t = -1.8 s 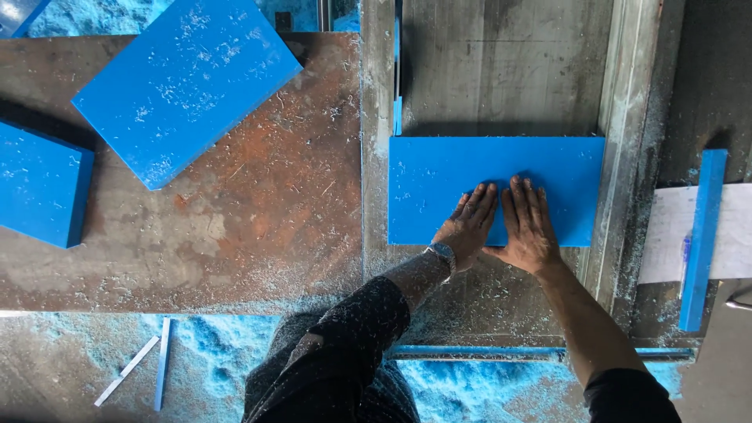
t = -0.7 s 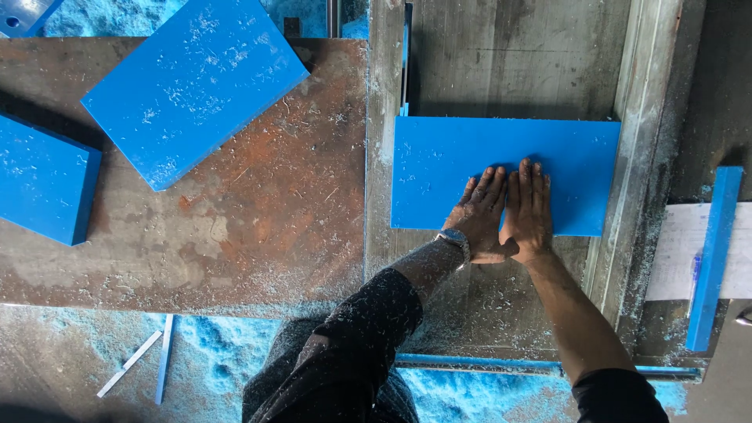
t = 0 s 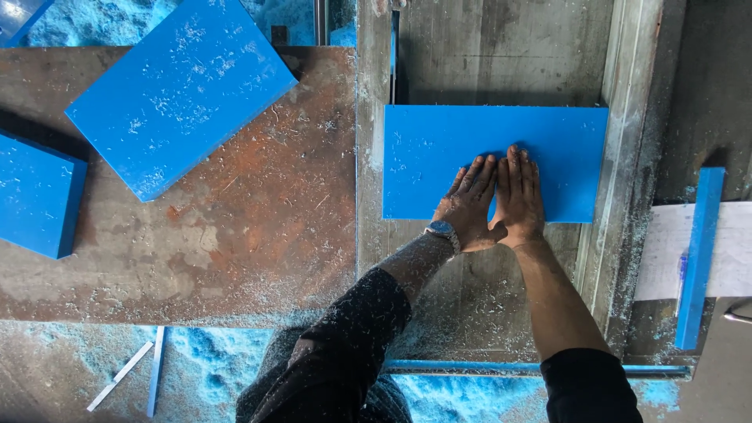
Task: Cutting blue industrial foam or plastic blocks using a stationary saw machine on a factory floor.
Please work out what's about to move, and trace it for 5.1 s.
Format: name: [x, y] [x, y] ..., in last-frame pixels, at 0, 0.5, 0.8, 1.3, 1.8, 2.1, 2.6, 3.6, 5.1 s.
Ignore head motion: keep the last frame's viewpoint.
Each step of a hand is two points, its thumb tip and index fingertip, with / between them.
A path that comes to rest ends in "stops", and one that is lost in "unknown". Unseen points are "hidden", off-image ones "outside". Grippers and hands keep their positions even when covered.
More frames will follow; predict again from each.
blue plastic block with trimmed edge: [493, 163] [489, 135] [495, 120] [499, 90] [500, 68] [506, 45] outside outside outside
thick blue plastic block: [33, 194] [33, 194] [33, 194] [33, 194] [33, 194] [33, 194] [33, 194] [33, 194] [166, 210]
left hand: [501, 227]/[496, 166] [476, 240]/[479, 200] [464, 277]/[466, 231] [449, 286]/[460, 219] [457, 279]/[457, 210] [458, 273]/[459, 207] [453, 246]/[460, 209] [291, 205]/[303, 210] [106, 202]/[114, 228]
right hand: [484, 191]/[501, 158] [467, 176]/[498, 127] [454, 177]/[501, 111] [456, 143]/[503, 74] [457, 115]/[503, 45] [460, 89]/[507, 17] [475, 0]/outside [458, 304]/[466, 302] [212, 198]/[239, 224]

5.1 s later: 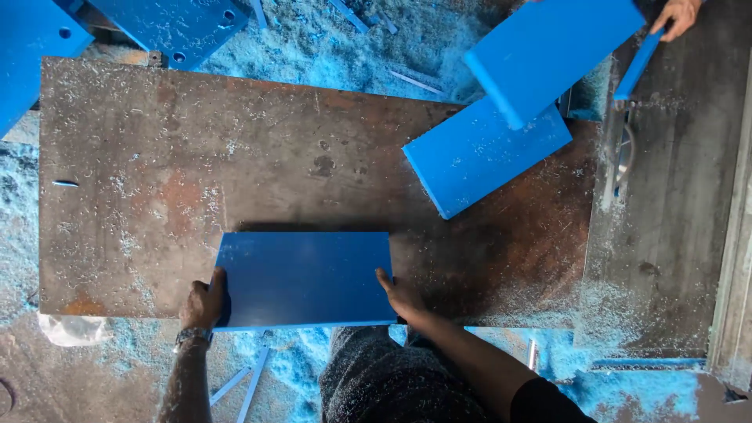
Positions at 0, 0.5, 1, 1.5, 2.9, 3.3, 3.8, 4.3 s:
blue plastic block with trimmed edge: [555, 49] [555, 49] hidden hidden [423, 289] [427, 293] hidden hidden
thick blue plastic block: [305, 278] [383, 245] [451, 116] [450, 136] [398, 268] [397, 267] [414, 379] outside
blue plastic block flecked with shavings: [486, 153] [486, 153] hidden hidden [423, 317] [430, 320] hidden hidden
left hand: [221, 269]/[209, 293] [304, 270]/[308, 283] [398, 156]/[376, 173] [403, 163]/[368, 179] [322, 297]/[337, 306] [329, 293]/[339, 304] outside/[385, 405] outside
right hand: [378, 273]/[385, 291] [464, 232]/[474, 241] [511, 93]/[526, 91] [520, 88]/[513, 118] [436, 196]/[448, 186] [428, 195]/[444, 187] [435, 247]/[430, 235] [351, 349]/[338, 361]

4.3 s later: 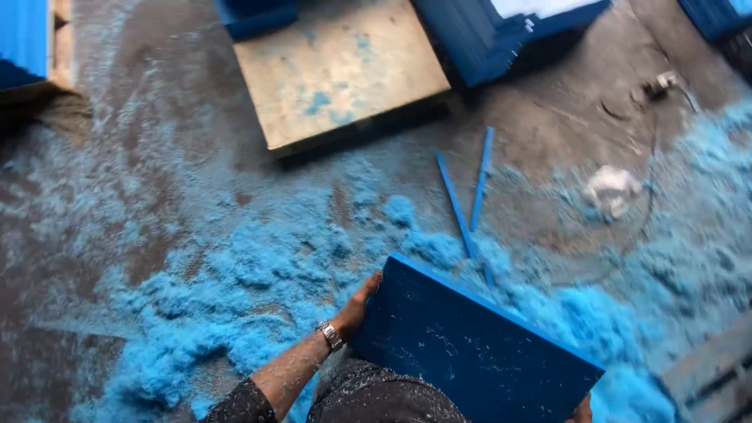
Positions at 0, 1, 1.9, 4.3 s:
thick blue plastic block: [470, 350] [370, 120] outside hidden
left hand: [375, 276]/[382, 271] [278, 90]/[290, 108] outside/[259, 11] [352, 387]/[359, 378]
right hand: [571, 390]/[584, 375] [462, 99]/[455, 109] outside [257, 281]/[265, 282]

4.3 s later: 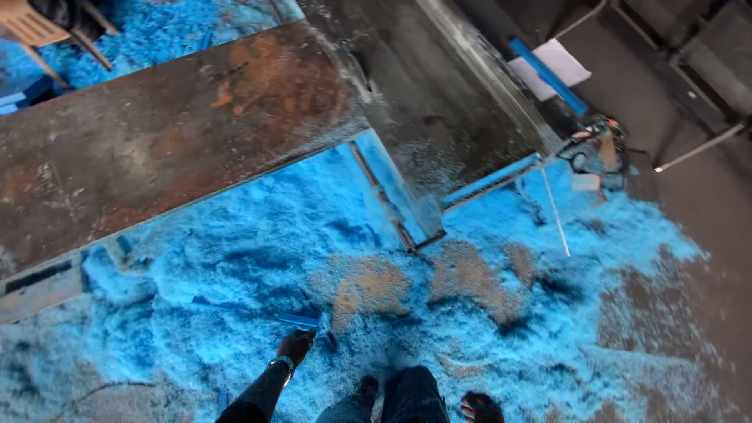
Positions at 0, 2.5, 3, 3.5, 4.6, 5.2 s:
left hand: [315, 331]/[314, 337] [268, 157]/[246, 143] [268, 159]/[247, 147] [257, 149]/[242, 132] [248, 162]/[260, 170] [247, 156]/[259, 166]

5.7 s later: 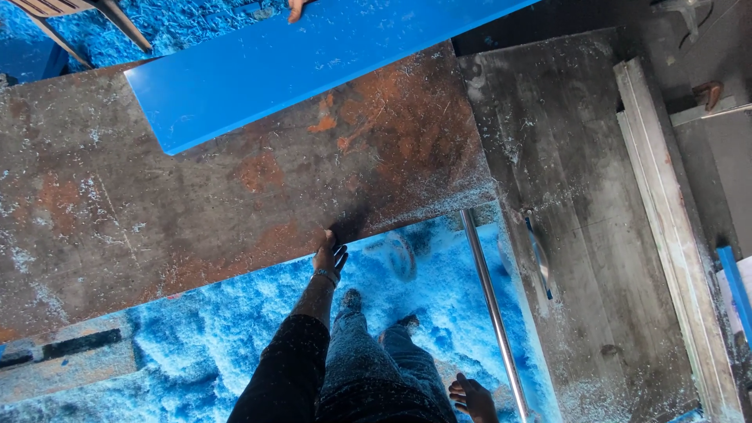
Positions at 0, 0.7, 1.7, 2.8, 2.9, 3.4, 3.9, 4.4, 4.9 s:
long blue plastic plank: [329, 53] [329, 53] [329, 53] [329, 53] [329, 53] [271, 377] outside [463, 392] [486, 392]
left hand: [327, 233]/[334, 237] [326, 238]/[330, 235] [329, 291]/[332, 289] [373, 406]/[358, 372] [366, 415]/[353, 376] [229, 390]/[202, 333] outside/[296, 382] [425, 410]/[404, 368] [416, 418]/[392, 372]
right hand: [462, 373]/[453, 386] [462, 371]/[453, 385] [454, 397]/[447, 411] [352, 389]/[333, 377] [336, 380]/[332, 357] [340, 405]/[343, 373] outside/[448, 416] [516, 416]/[527, 391] [616, 309]/[614, 301]

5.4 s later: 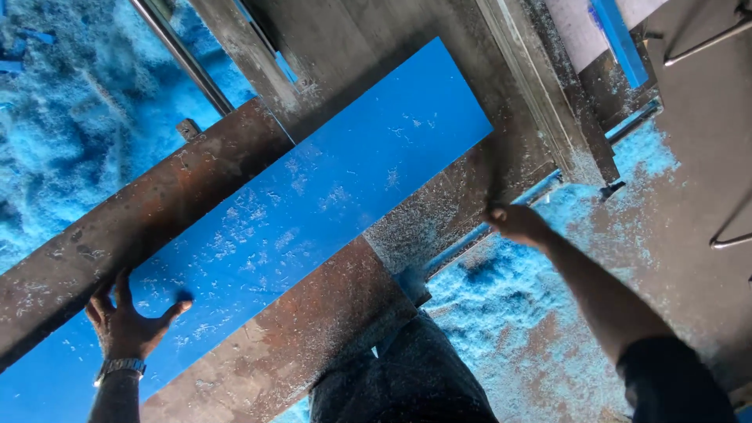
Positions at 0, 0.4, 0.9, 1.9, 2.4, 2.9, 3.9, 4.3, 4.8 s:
long blue plastic plank: [241, 253] [226, 256] [197, 269] [209, 255] [205, 258] [207, 240] [223, 227] [245, 202] [249, 195]
left hand: [186, 306]/[120, 268] [171, 280]/[129, 268] [168, 264]/[129, 261] [171, 249]/[132, 243] [172, 249]/[131, 240] [229, 262]/[187, 234] [260, 274]/[205, 233] [162, 214]/[151, 211] [121, 168]/[114, 164]
right hand: [482, 218]/[488, 221] [264, 295]/[263, 312] [249, 289]/[233, 322] [261, 273]/[246, 307] [256, 277]/[249, 301] [342, 244]/[347, 241] [427, 156]/[420, 98] [424, 147]/[418, 90] [424, 148]/[418, 87]

